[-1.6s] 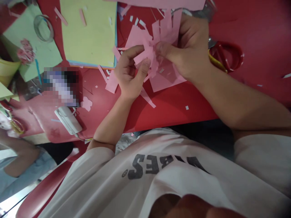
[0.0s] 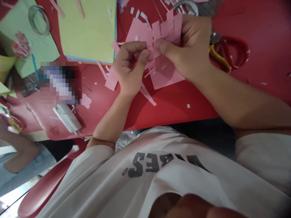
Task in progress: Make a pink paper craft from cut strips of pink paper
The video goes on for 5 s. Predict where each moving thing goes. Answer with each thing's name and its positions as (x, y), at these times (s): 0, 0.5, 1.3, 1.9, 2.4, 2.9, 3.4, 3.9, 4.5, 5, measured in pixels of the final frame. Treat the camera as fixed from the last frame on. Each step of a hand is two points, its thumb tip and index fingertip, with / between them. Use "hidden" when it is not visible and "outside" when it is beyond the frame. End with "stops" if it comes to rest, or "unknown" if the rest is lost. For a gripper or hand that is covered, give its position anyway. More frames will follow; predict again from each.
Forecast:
woven pink paper strip craft: (161, 36) (162, 35) (159, 36) (158, 38) (158, 38) (162, 33) (160, 28) (160, 30) (157, 32) (159, 34)
left hand: (146, 60)/(140, 48) (148, 60)/(140, 44) (146, 60)/(140, 45) (146, 53)/(141, 44) (148, 52)/(140, 48) (149, 59)/(143, 41) (147, 52)/(142, 48) (149, 53)/(143, 49) (150, 53)/(143, 51) (151, 52)/(145, 53)
right hand: (160, 42)/(161, 45) (162, 41)/(162, 44) (161, 47)/(161, 46) (157, 48)/(159, 44) (160, 49)/(159, 44) (165, 44)/(164, 40) (165, 46)/(163, 32) (162, 49)/(163, 36) (161, 50)/(159, 37) (159, 48)/(160, 37)

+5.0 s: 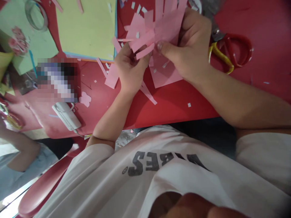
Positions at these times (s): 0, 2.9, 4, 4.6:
woven pink paper strip craft: (162, 29) (161, 24) stops
right hand: (161, 44)/(162, 33) (162, 48)/(168, 10) (160, 48)/(167, 17) (162, 48)/(166, 15)

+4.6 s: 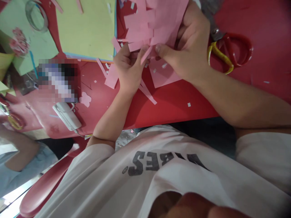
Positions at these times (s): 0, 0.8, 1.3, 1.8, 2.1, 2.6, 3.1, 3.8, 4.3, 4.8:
woven pink paper strip craft: (160, 23) (161, 28) (160, 28) (157, 27) (157, 27) (158, 26) (157, 26) (149, 27) (154, 27) (156, 28)
left hand: (149, 45)/(144, 51) (151, 49)/(147, 53) (150, 49)/(143, 61) (149, 50)/(144, 55) (152, 54)/(148, 57) (151, 50)/(143, 64) (152, 49)/(145, 59) (149, 46)/(144, 57) (147, 48)/(144, 50) (149, 49)/(145, 56)
right hand: (161, 48)/(165, 15) (160, 47)/(164, 12) (164, 45)/(166, 9) (159, 51)/(164, 12) (167, 45)/(163, 16) (162, 49)/(169, 10) (160, 49)/(168, 5) (151, 65)/(163, 9) (158, 55)/(163, 0) (158, 49)/(162, 39)

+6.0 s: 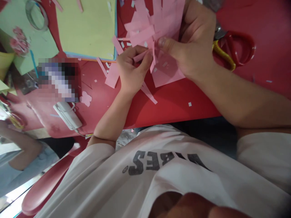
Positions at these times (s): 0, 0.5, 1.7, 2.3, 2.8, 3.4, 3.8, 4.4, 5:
woven pink paper strip craft: (160, 24) (167, 29) (164, 29) (165, 27) (165, 25) (166, 28) (167, 29) stops
left hand: (154, 50)/(148, 60) (158, 55)/(148, 62) (155, 54)/(145, 43) (155, 58)/(140, 37) (154, 59)/(144, 44) (152, 61)/(139, 38) (153, 65)/(142, 34) (148, 61)/(144, 40) (145, 63)/(143, 47)
right hand: (162, 43)/(167, 26) (169, 44)/(168, 20) (164, 45)/(172, 12) (168, 31)/(163, 29) (165, 33)/(162, 24) (164, 42)/(160, 31) (165, 43)/(161, 34) (168, 41)/(162, 37) (168, 42)/(161, 33)

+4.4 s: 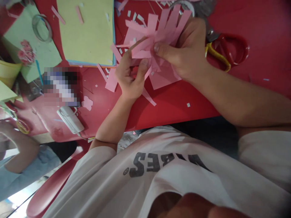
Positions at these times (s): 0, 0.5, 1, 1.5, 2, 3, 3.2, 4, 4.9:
woven pink paper strip craft: (160, 38) (160, 38) (160, 38) (154, 32) (158, 28) (159, 26) (160, 26) (163, 15) (163, 23)
left hand: (144, 66)/(140, 47) (141, 69)/(140, 53) (147, 67)/(138, 48) (148, 65)/(130, 33) (145, 63)/(129, 34) (146, 55)/(143, 59) (145, 53)/(136, 58) (146, 58)/(141, 53) (145, 54)/(141, 57)
right hand: (162, 48)/(156, 44) (161, 48)/(154, 40) (158, 49)/(155, 44) (153, 54)/(156, 39) (163, 44)/(166, 30) (153, 53)/(156, 40) (152, 50)/(157, 42) (153, 50)/(161, 36) (155, 52)/(160, 41)

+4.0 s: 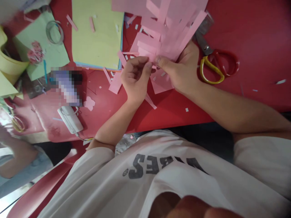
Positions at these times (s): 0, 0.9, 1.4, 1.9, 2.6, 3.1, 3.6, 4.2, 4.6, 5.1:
woven pink paper strip craft: (168, 31) (167, 37) (167, 40) (166, 40) (166, 41) (165, 42) (166, 41) (164, 43) stops
left hand: (151, 65)/(147, 60) (150, 61)/(145, 63) (151, 63)/(146, 64) (151, 65)/(147, 66) (150, 63)/(148, 66) (148, 63)/(146, 66) (148, 64)/(148, 62) (150, 64)/(148, 65) (151, 64)/(148, 67) (153, 64)/(150, 66)

